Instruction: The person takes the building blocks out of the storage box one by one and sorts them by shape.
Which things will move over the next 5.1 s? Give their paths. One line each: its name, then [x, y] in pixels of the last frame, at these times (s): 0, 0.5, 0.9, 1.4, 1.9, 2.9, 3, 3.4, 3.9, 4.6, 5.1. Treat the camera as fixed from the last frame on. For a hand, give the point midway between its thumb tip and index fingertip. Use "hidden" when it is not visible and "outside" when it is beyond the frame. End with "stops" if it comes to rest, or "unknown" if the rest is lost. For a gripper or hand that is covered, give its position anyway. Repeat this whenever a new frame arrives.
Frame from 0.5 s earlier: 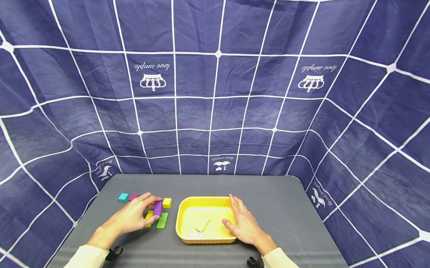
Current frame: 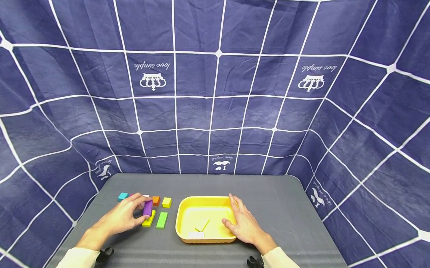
purple rectangular block: [148, 208] [139, 211] [137, 215] stops
pink rectangular block: [196, 235] [196, 235] [196, 235] [196, 235] [196, 235] [196, 235] [196, 235] [196, 235] [196, 235] [206, 232] [206, 233]
left hand: [146, 211] [137, 215] [135, 218] [133, 219] [136, 218] [172, 208] [177, 209] [196, 216] [201, 233] [204, 227] [204, 225]

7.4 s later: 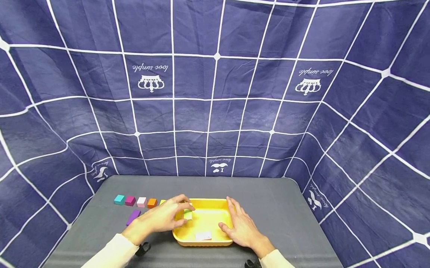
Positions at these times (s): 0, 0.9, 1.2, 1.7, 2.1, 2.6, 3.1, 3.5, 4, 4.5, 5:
yellow-green rectangular block: [188, 214] [169, 212] [160, 212] [144, 211] [133, 211] [124, 213] [119, 216] [120, 216] stops
left hand: [187, 219] [168, 216] [158, 216] [141, 215] [130, 215] [120, 217] [116, 220] [116, 222] [117, 220] [123, 216] [142, 211]

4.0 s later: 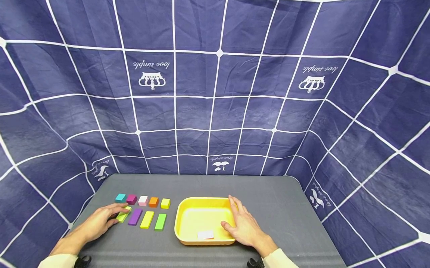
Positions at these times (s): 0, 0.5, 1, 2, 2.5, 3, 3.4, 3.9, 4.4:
left hand: [118, 220] [125, 215] [144, 211] [192, 218] [202, 225] [203, 235] [204, 238] [206, 239] [208, 235]

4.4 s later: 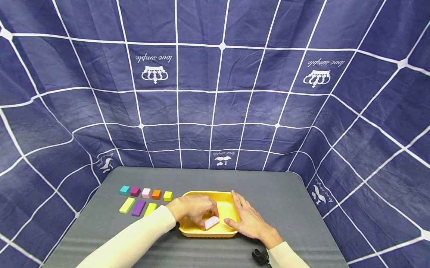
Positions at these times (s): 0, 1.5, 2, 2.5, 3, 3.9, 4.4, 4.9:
pink rectangular block: [211, 223] [204, 212] [200, 211] [191, 208] [178, 204] [158, 195] [147, 194] [133, 197]
left hand: [209, 228] [203, 216] [199, 216] [190, 213] [177, 208] [155, 199] [145, 198] [131, 201]

